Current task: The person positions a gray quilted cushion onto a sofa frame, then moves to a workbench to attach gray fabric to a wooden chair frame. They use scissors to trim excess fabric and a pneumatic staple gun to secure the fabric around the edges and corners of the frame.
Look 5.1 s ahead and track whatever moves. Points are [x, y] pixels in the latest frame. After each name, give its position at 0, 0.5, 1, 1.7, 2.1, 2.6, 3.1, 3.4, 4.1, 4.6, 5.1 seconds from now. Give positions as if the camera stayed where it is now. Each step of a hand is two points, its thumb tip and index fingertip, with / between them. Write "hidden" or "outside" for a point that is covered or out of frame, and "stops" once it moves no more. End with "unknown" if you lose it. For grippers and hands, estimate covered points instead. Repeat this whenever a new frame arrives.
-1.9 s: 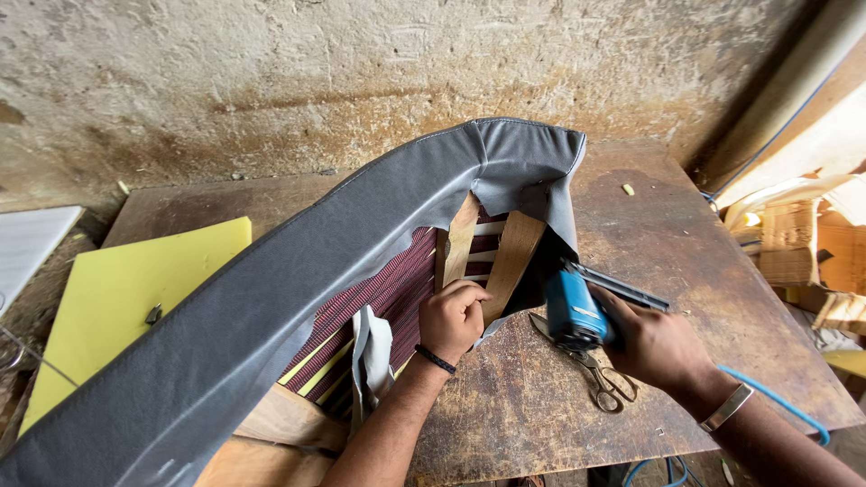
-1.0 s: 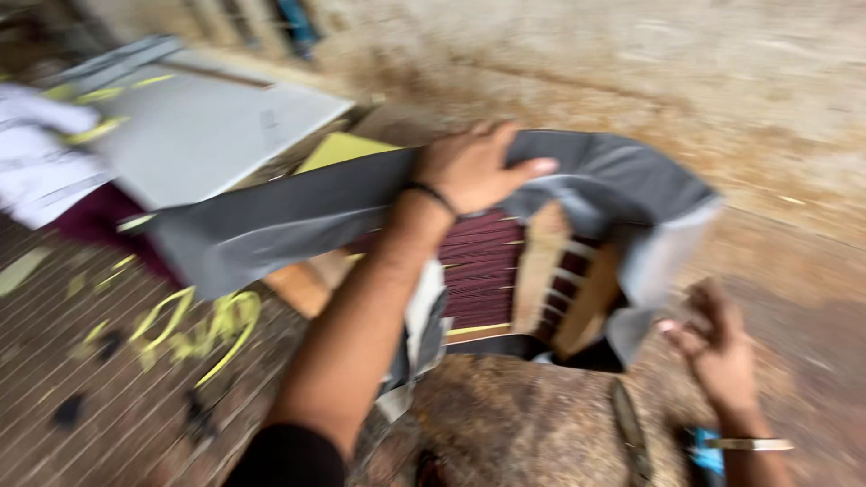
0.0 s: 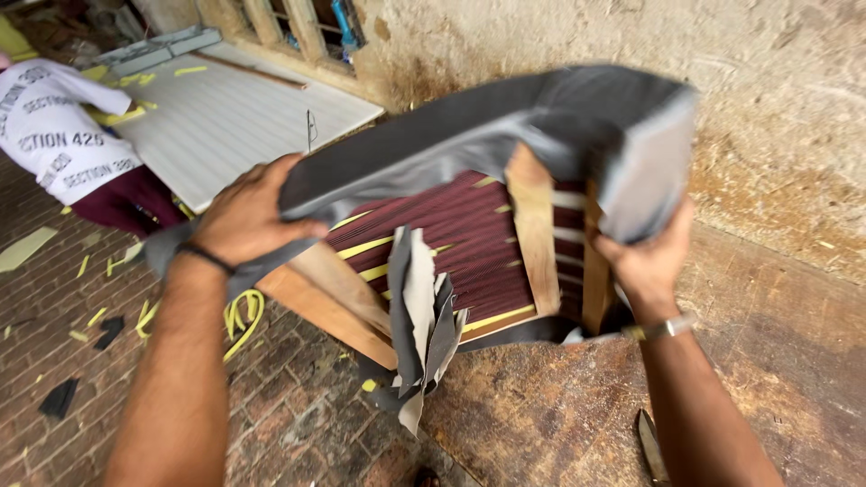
gray upholstered wooden chair frame: [453, 237] [498, 203] [475, 307] [520, 294] [515, 296] [497, 296] [503, 289] [502, 290] [498, 290] [498, 290] [508, 287]
left hand: [326, 224]/[298, 157] [294, 184]/[334, 182] [315, 290]/[334, 258] [540, 370]/[544, 334] [594, 362]/[601, 322] [585, 345]/[602, 317] [588, 345]/[603, 313] [589, 348]/[603, 313] [586, 352]/[602, 314] [591, 345]/[604, 313] [589, 346]/[599, 316]
right hand: [595, 237]/[672, 182] [431, 197]/[402, 159] [594, 346]/[655, 312] [632, 422]/[609, 433] [638, 341]/[601, 354] [618, 335]/[599, 334] [624, 317]/[613, 324] [636, 316]/[623, 319] [617, 305]/[615, 306] [631, 301]/[629, 305] [623, 279]/[626, 289]

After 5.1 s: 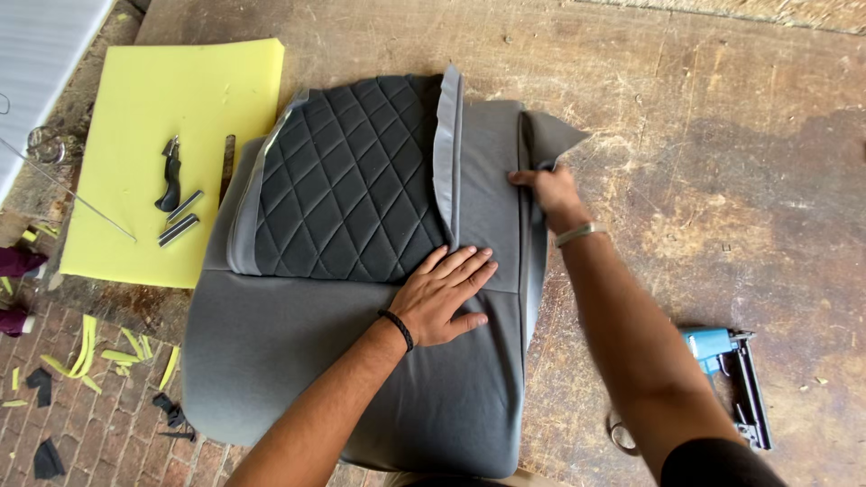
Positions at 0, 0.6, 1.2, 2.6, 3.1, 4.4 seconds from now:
gray upholstered wooden chair frame: [368, 277] [376, 260] [379, 267] [279, 206] [362, 274] [341, 452]
left hand: [487, 317]/[491, 260] [482, 308]/[486, 254] [520, 210]/[508, 162] [177, 278]/[191, 263] unknown
right hand: [512, 164]/[526, 162] [541, 137]/[552, 150] [539, 166]/[540, 163] outside [796, 29]/[796, 111] [812, 366]/[820, 363]

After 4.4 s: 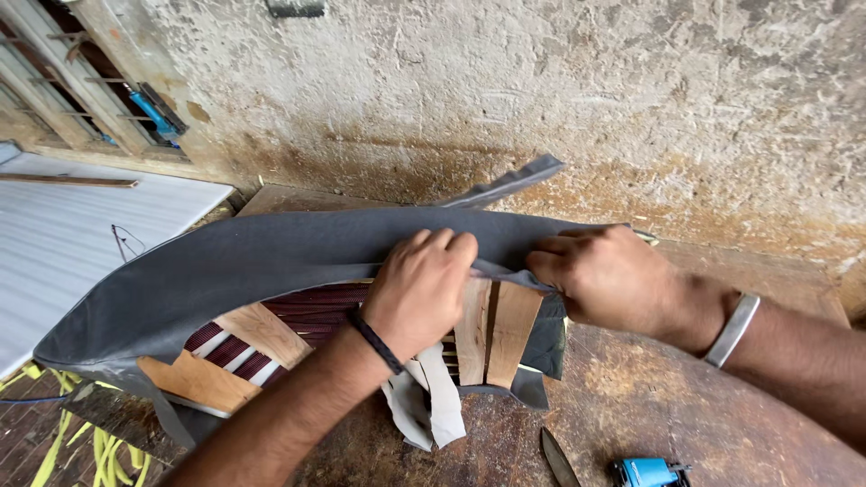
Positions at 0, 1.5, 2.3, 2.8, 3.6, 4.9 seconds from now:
gray upholstered wooden chair frame: [345, 304] [471, 438] [483, 343] [348, 294] [350, 305] [329, 306]
blue pneumatic staple gun: [652, 475] [652, 475] [652, 475] [652, 475] [652, 475] [581, 346]
left hand: [454, 264]/[454, 270] [455, 334]/[464, 329] [458, 439]/[553, 327] [469, 284]/[458, 284] [517, 271]/[542, 195] [500, 287]/[558, 190]
right hand: [546, 286]/[539, 273] outside/[601, 446] [581, 430]/[589, 421] [543, 259]/[541, 256] [563, 342]/[581, 334] [597, 373]/[593, 321]

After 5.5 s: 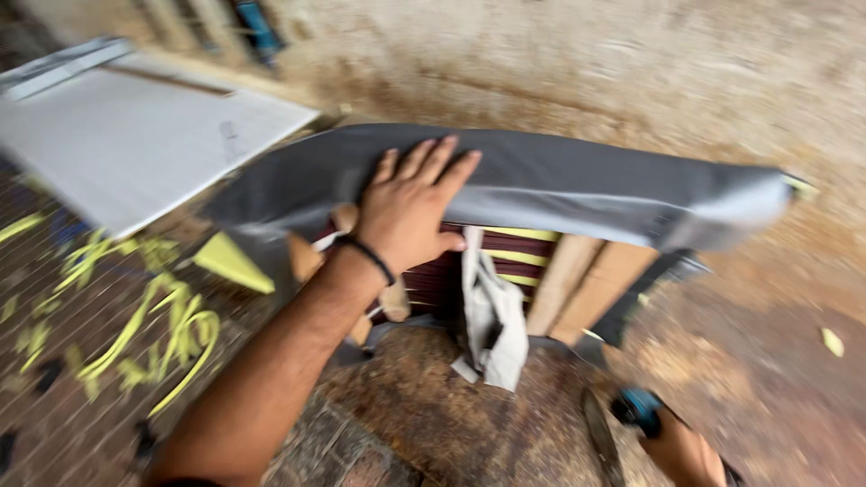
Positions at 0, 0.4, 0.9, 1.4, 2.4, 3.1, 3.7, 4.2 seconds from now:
gray upholstered wooden chair frame: [474, 237] [419, 236] [351, 221] [389, 217] [351, 201] [377, 210] [359, 210] [383, 223]
left hand: [459, 247]/[472, 153] [257, 246]/[230, 192] [249, 234]/[260, 219] [260, 256]/[269, 258] [290, 264]/[277, 267] [251, 229]/[198, 182] [225, 220]/[220, 192] [252, 225]/[210, 197]
right hand: [643, 427]/[649, 417] [462, 354]/[470, 330] [300, 216]/[312, 197] [340, 205]/[343, 191] [304, 225]/[303, 214] [289, 226]/[291, 223] [305, 211]/[295, 204] [297, 257]/[299, 278]

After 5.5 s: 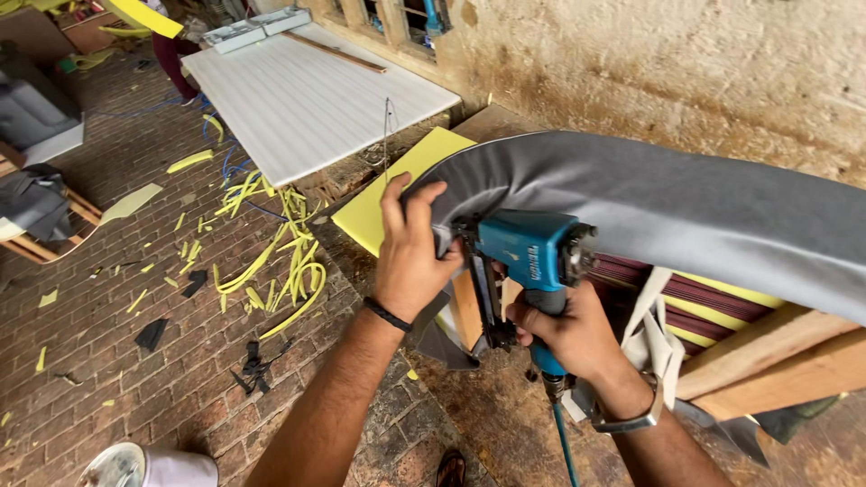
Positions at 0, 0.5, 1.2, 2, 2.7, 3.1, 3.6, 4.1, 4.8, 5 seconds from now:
gray upholstered wooden chair frame: [636, 264] [639, 265] [580, 222] [600, 209] [600, 245] [608, 290] [587, 253] [583, 218] [619, 273] [635, 280]
blue pneumatic staple gun: [528, 271] [541, 273] [563, 427] [563, 427] [563, 427] [563, 427] [563, 427] [563, 427] [563, 427] [565, 436]
left hand: [451, 246]/[436, 185] [457, 257]/[444, 182] [457, 175]/[509, 133] [512, 170]/[500, 168] [452, 179]/[493, 173] [465, 154]/[498, 145] [496, 173]/[494, 168] [518, 176]/[564, 124] [493, 225]/[527, 136] [492, 226]/[526, 137]
right hand: [514, 313]/[510, 310] [526, 315]/[522, 308] [537, 372]/[553, 350] [540, 259]/[579, 251] [513, 315]/[561, 308] [525, 319]/[572, 305] [526, 323]/[573, 315] [505, 239]/[530, 227] [520, 354]/[529, 356] [557, 479]/[577, 443]

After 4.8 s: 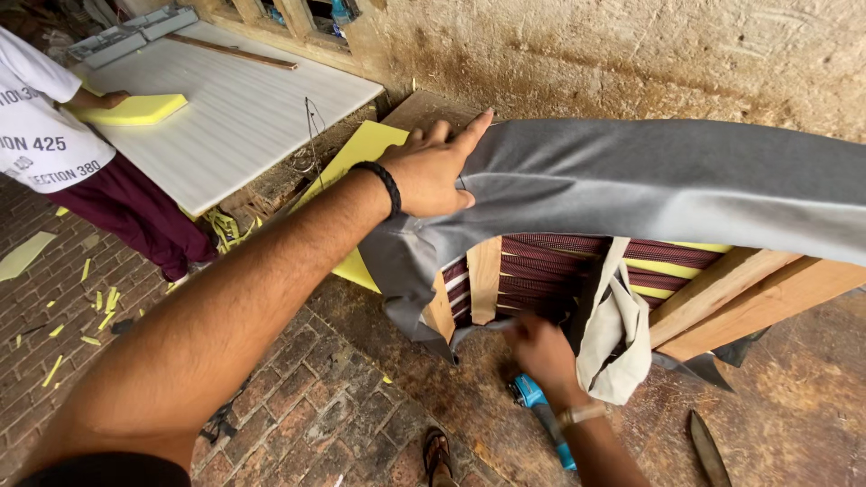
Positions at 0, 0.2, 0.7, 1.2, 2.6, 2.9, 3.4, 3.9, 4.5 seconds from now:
gray upholstered wooden chair frame: [602, 237] [617, 241] [618, 248] [606, 244] [629, 239] [621, 235] [649, 247] [677, 258] [652, 250]
blue pneumatic staple gun: [539, 406] [559, 397] [551, 344] [491, 270] [613, 448] stops
left hand: [473, 208]/[494, 113] [472, 210]/[493, 114] [475, 208]/[493, 117] [452, 214]/[485, 116] [625, 210]/[639, 201] [677, 203]/[663, 201] [718, 260]/[711, 247] [760, 257]/[781, 187] [688, 225]/[774, 157]
right hand: [508, 330]/[516, 330] [556, 438]/[569, 401] [521, 363]/[527, 343] [486, 304]/[503, 288] [699, 283]/[781, 247] [745, 216]/[758, 217] [784, 268]/[800, 272] [800, 312]/[832, 313] [632, 424]/[636, 411]

